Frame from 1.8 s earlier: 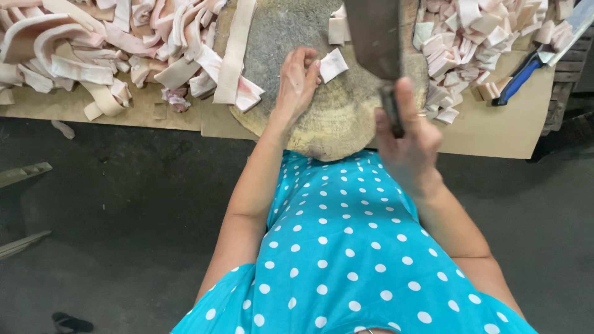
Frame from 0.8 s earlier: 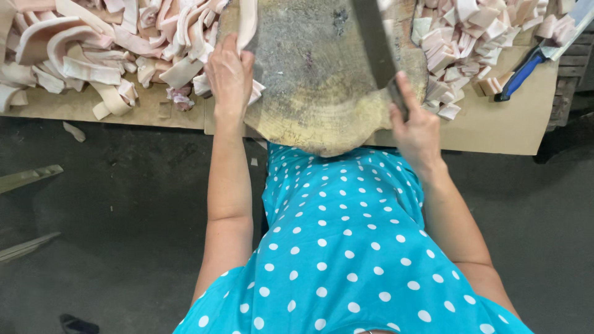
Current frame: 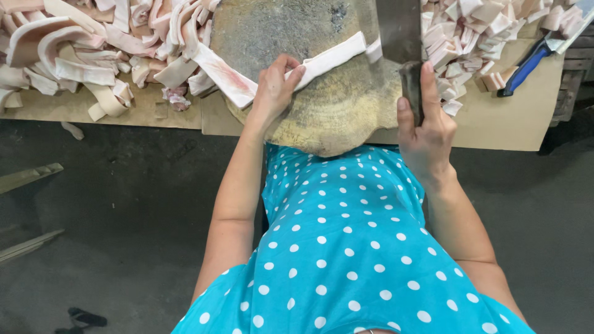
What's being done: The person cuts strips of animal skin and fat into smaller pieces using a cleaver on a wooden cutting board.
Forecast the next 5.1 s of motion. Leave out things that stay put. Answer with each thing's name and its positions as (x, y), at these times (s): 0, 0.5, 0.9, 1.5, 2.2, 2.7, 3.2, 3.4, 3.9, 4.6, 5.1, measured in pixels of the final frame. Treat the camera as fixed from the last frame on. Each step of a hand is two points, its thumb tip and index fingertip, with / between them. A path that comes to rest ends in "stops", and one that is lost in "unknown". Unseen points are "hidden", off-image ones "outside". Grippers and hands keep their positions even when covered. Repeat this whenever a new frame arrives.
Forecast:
steel cleaver: (401, 35) (377, 36) (347, 41) (349, 38) (363, 38) (343, 43) (325, 39) (349, 43) (312, 59) (378, 44) (381, 45)
long pale skin strip: (329, 58) (325, 61) (322, 61) (318, 60) (324, 61) (324, 62) (322, 61) (319, 65) (330, 50) hidden hidden
skin strip with a red patch: (223, 73) (223, 73) (223, 73) (223, 73) (223, 73) (223, 73) (223, 73) (223, 73) (209, 74) (326, 62) (289, 48)
left hand: (300, 66)/(295, 64) (302, 63)/(297, 61) (306, 63)/(300, 61) (302, 68)/(297, 62) (313, 64)/(310, 59) (315, 61)/(312, 57) (317, 56)/(313, 50) (311, 64)/(307, 50) (245, 74)/(200, 55) (329, 66)/(331, 41) (276, 64)/(281, 41)
right hand: (403, 102)/(431, 70) (392, 100)/(411, 62) (365, 105)/(374, 67) (368, 105)/(378, 68) (377, 103)/(395, 66) (366, 105)/(375, 68) (349, 109)/(354, 69) (369, 100)/(385, 58) (348, 122)/(354, 86) (387, 113)/(411, 72) (388, 108)/(413, 67)

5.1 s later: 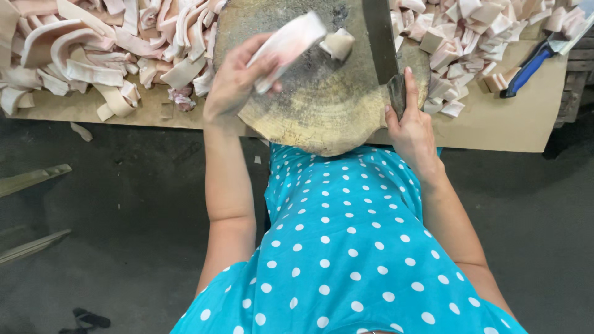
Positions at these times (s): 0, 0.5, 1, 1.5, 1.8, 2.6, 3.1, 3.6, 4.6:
steel cleaver: (381, 45) (384, 46) (385, 46) (384, 44) (380, 42) (395, 30) (339, 35) (345, 36) (377, 35)
skin strip with a red patch: (288, 46) (329, 72) (345, 77) (351, 57) (337, 55) (338, 50) (327, 52) (335, 64) (355, 28)
left hand: (277, 62)/(282, 40) (298, 78)/(306, 66) (329, 56)/(327, 35) (338, 54)/(342, 34) (312, 59)/(308, 56) (317, 57)/(319, 54) (312, 56)/(308, 49) (322, 60)/(333, 53) (354, 37)/(351, 17)
right hand: (389, 107)/(414, 66) (390, 108)/(415, 66) (390, 106)/(415, 65) (392, 107)/(418, 66) (389, 103)/(409, 63) (399, 88)/(426, 49) (354, 93)/(365, 51) (364, 96)/(376, 54) (385, 97)/(404, 57)

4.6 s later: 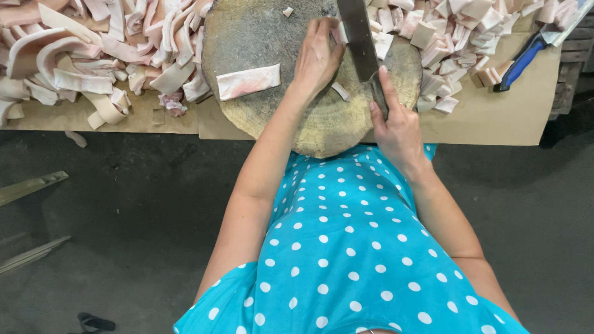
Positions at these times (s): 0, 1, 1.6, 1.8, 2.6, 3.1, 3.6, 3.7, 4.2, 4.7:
steel cleaver: (359, 42) (386, 8) (355, 47) (344, 51) (339, 44) (350, 39) (406, 31) (406, 36) (330, 46) (348, 29)
skin strip with a red patch: (340, 33) (337, 38) (312, 69) (313, 66) (330, 60) (339, 55) (336, 69) (335, 64) (329, 63) (327, 68)
left hand: (340, 42)/(335, 22) (333, 74)/(340, 33) (293, 51)/(285, 27) (309, 81)/(299, 55) (320, 61)/(320, 51) (320, 59)/(319, 41) (323, 77)/(333, 51) (327, 76)/(326, 52) (318, 65)/(314, 47) (328, 76)/(320, 56)
right hand: (372, 103)/(388, 63) (393, 42)/outside (374, 118)/(391, 79) (367, 115)/(380, 80) (367, 101)/(372, 61) (372, 104)/(380, 66) (406, 93)/(437, 49) (406, 95)/(441, 56) (349, 108)/(354, 68) (366, 60)/(387, 11)

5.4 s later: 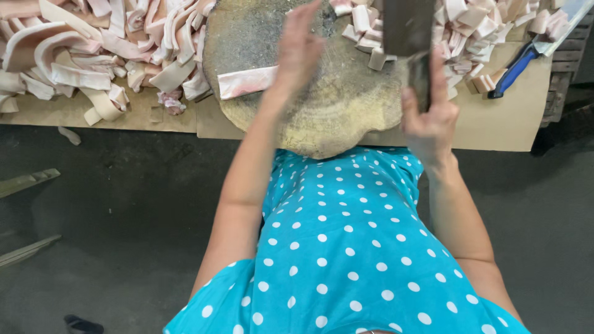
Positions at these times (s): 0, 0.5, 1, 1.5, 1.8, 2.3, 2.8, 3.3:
steel cleaver: (408, 30) (382, 45) (398, 38) (376, 36) (419, 42) (414, 35) (388, 34) (371, 35)
flat pink-tinged skin strip: (249, 82) (281, 68) (328, 42) (323, 38) (325, 45) (325, 43) (324, 46) (329, 41)
left hand: (316, 40)/(314, 0) (262, 75)/(252, 67) (304, 52)/(301, 47) (309, 52)/(306, 49) (303, 54)/(303, 49) (308, 51)/(304, 45) (313, 49)/(310, 43) (322, 42)/(320, 39)
right hand: (406, 87)/(440, 52) (392, 104)/(411, 67) (394, 105)/(421, 75) (390, 98)/(410, 64) (399, 111)/(437, 86) (401, 102)/(438, 75) (394, 100)/(416, 67) (386, 102)/(402, 63)

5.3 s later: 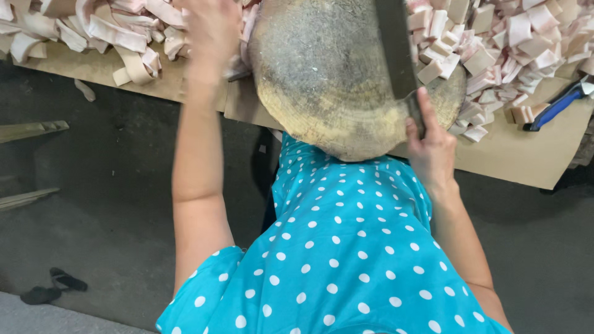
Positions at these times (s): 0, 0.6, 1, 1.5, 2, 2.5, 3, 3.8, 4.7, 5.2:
steel cleaver: (396, 51) (423, 60) (426, 61) (439, 59) (413, 58) (404, 54) (392, 57) (424, 57) (373, 54) (375, 67)
long red-tipped skin strip: hidden (333, 21) (350, 84) (366, 64) (356, 69) (358, 59) (357, 66) (364, 60) (358, 63) (356, 67)
short pale pink skin strip: hidden (304, 25) (275, 28) stops
stacked wide pink skin strips: hidden (312, 40) (287, 48) stops
left hand: (218, 13)/outside (322, 45)/(317, 7) (315, 111)/(320, 72) (333, 75)/(325, 46) (320, 68)/(318, 57) (325, 69)/(326, 53) (329, 61)/(328, 53) (344, 60)/(343, 50) (347, 55)/(344, 47) (248, 38)/(253, 6)
right hand: (409, 120)/(424, 88) (424, 120)/(449, 86) (427, 120)/(452, 86) (438, 121)/(466, 89) (421, 117)/(441, 82) (412, 114)/(428, 81) (400, 121)/(417, 91) (424, 123)/(450, 97) (383, 122)/(396, 93) (394, 149)/(408, 118)

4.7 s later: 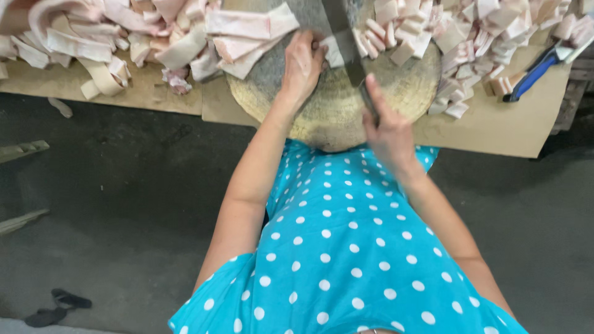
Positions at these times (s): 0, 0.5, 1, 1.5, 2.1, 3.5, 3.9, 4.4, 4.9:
steel cleaver: (344, 40) (349, 53) (386, 43) (386, 45) (386, 45) (404, 40) (384, 42) (353, 45) (340, 59)
short pale pink skin strip: (238, 24) (238, 24) (245, 26) (259, 21) (335, 49) (336, 47) (338, 48) (333, 55) hidden
stacked wide pink skin strips: (254, 45) (254, 45) (254, 45) (254, 45) (254, 45) (254, 45) (254, 45) (254, 45) (269, 33)
left hand: (322, 44)/(319, 36) (220, 37)/(220, 3) (226, 36)/(218, 13) (255, 19)/(256, 11) (313, 56)/(306, 50) (320, 52)/(318, 45) (324, 48)/(325, 40) (325, 56)/(322, 45) (256, 56)/(238, 29)
right hand: (364, 107)/(372, 76) (378, 134)/(388, 101) (399, 106)/(414, 70) (397, 105)/(414, 70) (397, 104)/(412, 70) (398, 110)/(429, 82) (398, 111)/(415, 77) (379, 112)/(390, 76) (370, 136)/(377, 105)

